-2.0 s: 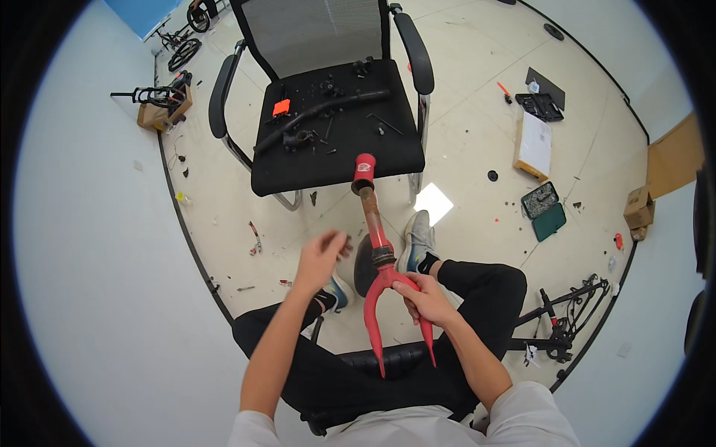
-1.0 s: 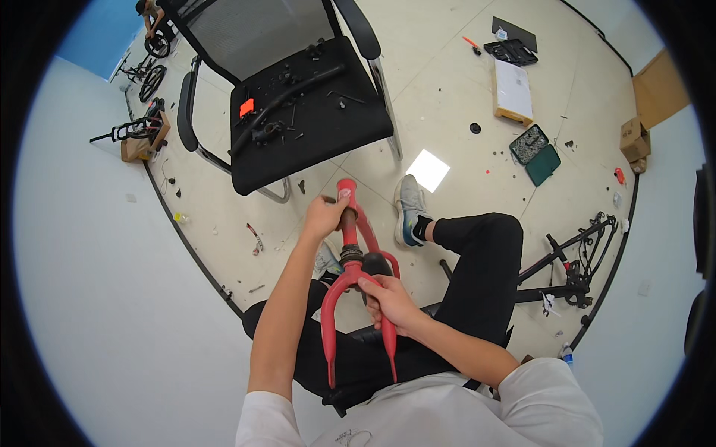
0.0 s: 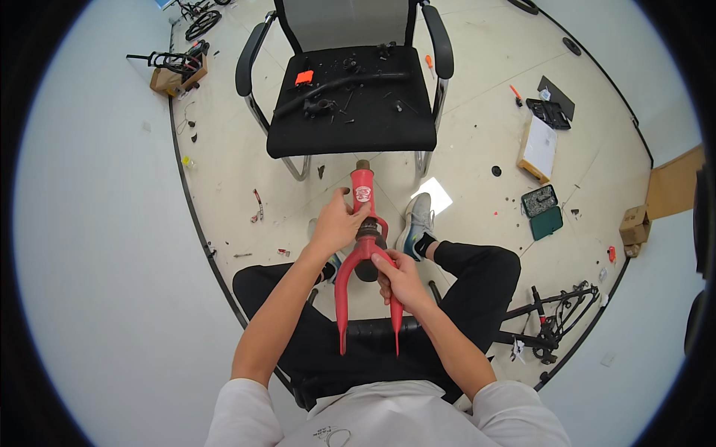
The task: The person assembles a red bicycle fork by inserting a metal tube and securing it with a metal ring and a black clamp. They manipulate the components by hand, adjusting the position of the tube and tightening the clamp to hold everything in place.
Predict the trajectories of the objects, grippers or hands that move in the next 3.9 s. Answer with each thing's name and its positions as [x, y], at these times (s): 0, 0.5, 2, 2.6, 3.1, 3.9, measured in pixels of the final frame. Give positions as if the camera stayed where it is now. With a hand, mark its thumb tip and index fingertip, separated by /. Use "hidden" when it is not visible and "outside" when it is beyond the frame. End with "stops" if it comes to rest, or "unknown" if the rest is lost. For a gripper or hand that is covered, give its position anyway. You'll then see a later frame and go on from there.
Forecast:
red bicycle fork: [366, 247] [365, 247] [408, 252] [430, 266] [422, 233] [378, 194]
red bicycle frame: [364, 193] [358, 195] [376, 208] [386, 224] [356, 235] [345, 250]
metal ring: [345, 191] [344, 193] hidden hidden [319, 230] [315, 269]
left hand: [368, 204]/[346, 192] [365, 209]/[346, 194] [388, 215]/[372, 197] [357, 193]/[361, 196] [325, 219]/[321, 230] [316, 256]/[319, 261]
right hand: [374, 256]/[373, 262] [375, 253]/[374, 263] [399, 251]/[408, 233] [400, 255]/[413, 230] [387, 250]/[389, 223] [378, 240]/[357, 219]

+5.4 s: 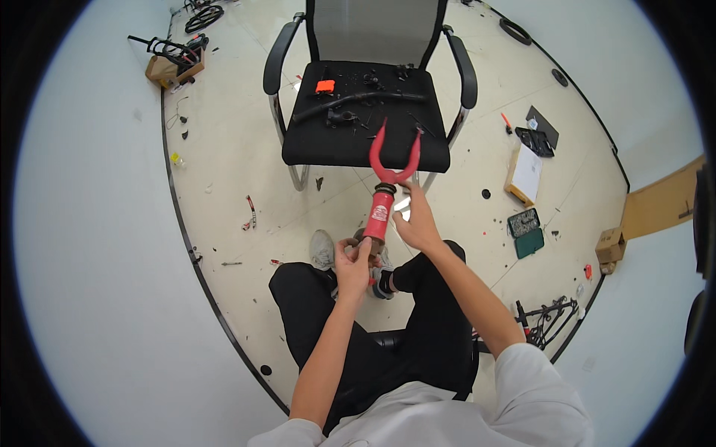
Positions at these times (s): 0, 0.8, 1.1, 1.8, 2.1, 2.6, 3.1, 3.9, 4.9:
black stem clamp: [341, 117] [341, 117] [341, 117] [341, 117] [341, 117] [336, 118] [390, 252] [378, 253] [374, 252]
left hand: [372, 239]/[361, 240] [378, 245]/[380, 256] [375, 244]/[379, 256] [376, 244]/[382, 252] [377, 249]/[384, 254] [382, 257]/[387, 261] [376, 270]/[367, 252] [370, 269]/[368, 247] [364, 266]/[364, 245]
right hand: [391, 210]/[401, 181] [370, 209]/[371, 212] [365, 205]/[368, 208] [385, 196]/[391, 198] [387, 150]/[390, 143] [349, 126]/[345, 113] [380, 263]/[396, 243] [379, 271]/[386, 249] [377, 269]/[383, 246]

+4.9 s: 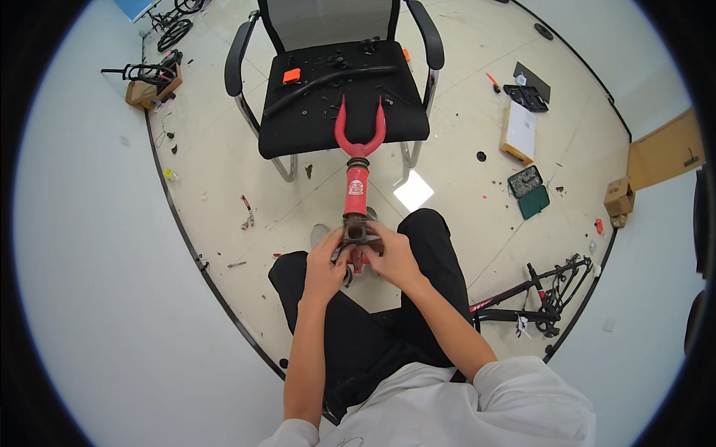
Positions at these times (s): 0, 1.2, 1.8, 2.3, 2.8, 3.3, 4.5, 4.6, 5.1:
black stem clamp: [356, 231] [352, 215] [366, 218] [345, 222] [358, 225] [351, 222] [349, 222] [349, 224] [358, 230]
small metal bolt: [388, 102] [388, 102] [388, 102] [388, 102] [388, 102] [388, 102] [388, 102] [388, 102] [396, 160]
left hand: [349, 248]/[346, 226] [346, 227]/[346, 217] [351, 232]/[350, 217] [350, 235]/[351, 231] [366, 232]/[347, 219] [357, 226]/[337, 222] [350, 238]/[341, 213] [350, 238]/[342, 213] [346, 246]/[342, 224]
right hand: [363, 249]/[365, 224] [364, 230]/[366, 217] [365, 231]/[371, 225] [362, 235]/[363, 220] [359, 241]/[361, 235] [358, 240]/[361, 235] [409, 166]/[410, 163] [409, 158]/[410, 155] [393, 102]/[394, 96]

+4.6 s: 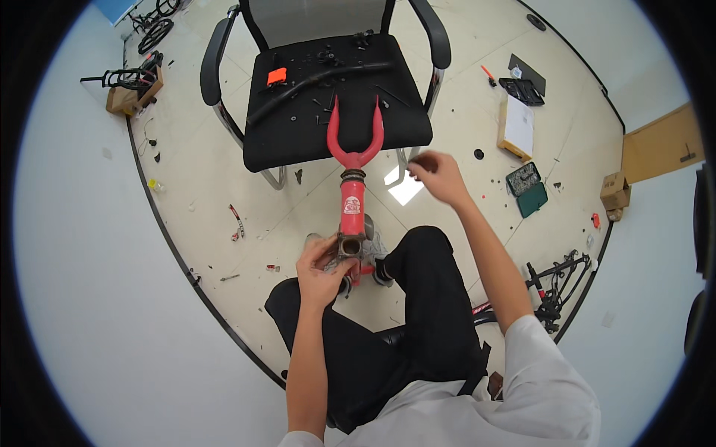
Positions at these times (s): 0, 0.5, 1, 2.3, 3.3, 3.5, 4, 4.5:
black stem clamp: [350, 247] [360, 254] [359, 231] [369, 231] [359, 242] [357, 245] [353, 250] [353, 250]
small metal bolt: [386, 103] [398, 169] [411, 263] [367, 253] [367, 258] [364, 256] [370, 258] [360, 271]
left hand: [351, 261]/[341, 234] [348, 270]/[341, 246] [352, 248]/[346, 236] [366, 264]/[365, 254] [361, 259]/[361, 256] [360, 261]/[359, 260] [373, 267]/[367, 264] [363, 275]/[353, 273]
right hand: [412, 169]/[412, 164] [391, 103]/[392, 96] [416, 237]/[410, 256] [380, 263]/[382, 255] [371, 259]/[376, 253] [372, 259]/[375, 252] [390, 262]/[387, 252] [414, 209]/[410, 207]

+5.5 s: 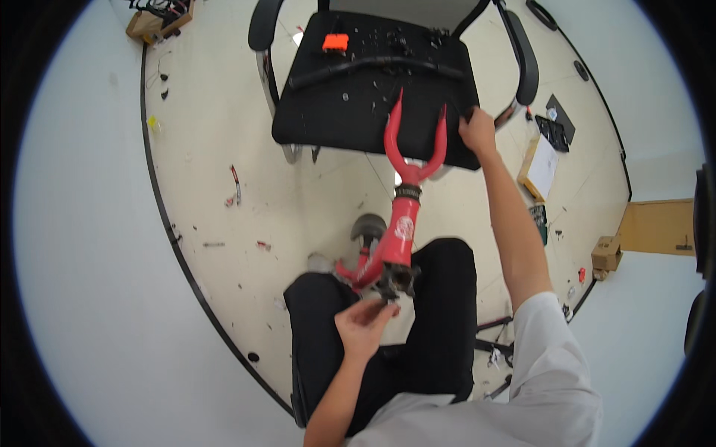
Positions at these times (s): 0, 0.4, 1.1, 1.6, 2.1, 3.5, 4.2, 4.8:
black hex key: [464, 115] [483, 207] [427, 317] [419, 334] [422, 336] [456, 86] [459, 319] [455, 314]
small metal bolt: [389, 302] [387, 286] [386, 276] [388, 276] [386, 277] [388, 288] [384, 274] [384, 275]
left hand: [390, 307]/[389, 303] [383, 291]/[385, 287] [379, 278]/[385, 276] [378, 277]/[389, 275] [378, 278]/[386, 273] [389, 293]/[381, 293] [380, 274]/[386, 277] [389, 281]/[376, 276]
right hand: [461, 116]/[468, 116] [486, 203]/[483, 205] [415, 307]/[416, 304] [404, 318]/[409, 314] [410, 317]/[415, 314] [455, 86]/[454, 98] [433, 314]/[428, 308] [427, 307]/[424, 301]

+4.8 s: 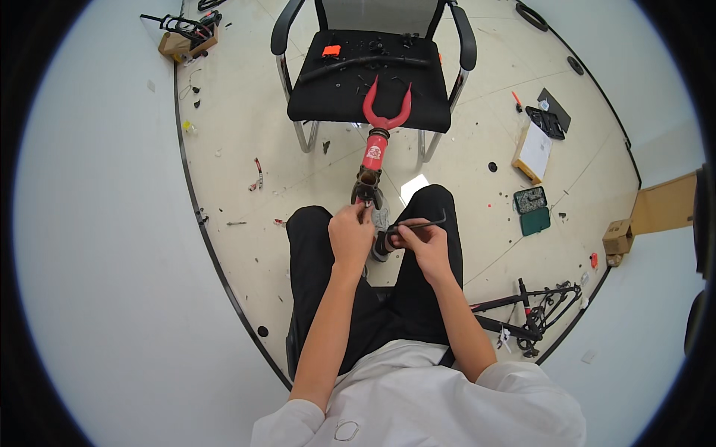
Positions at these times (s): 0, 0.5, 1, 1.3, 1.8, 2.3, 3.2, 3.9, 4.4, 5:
black hex key: [424, 225] [399, 220] [374, 234] [375, 240] [383, 236] [368, 243] [358, 244] [356, 236] [355, 245] [353, 244]
left hand: [369, 206]/[360, 206] [363, 209]/[358, 200] [366, 214]/[365, 206] [358, 204]/[366, 207] [364, 207]/[367, 214] [367, 207]/[364, 215] stops
right hand: [402, 228]/[401, 225] [378, 216]/[379, 211] [371, 224]/[368, 216] [374, 228]/[370, 219] [373, 236]/[374, 224] [374, 240]/[359, 242] [359, 236]/[350, 238] [349, 232]/[351, 240] [356, 231]/[352, 236] [357, 231]/[350, 236]

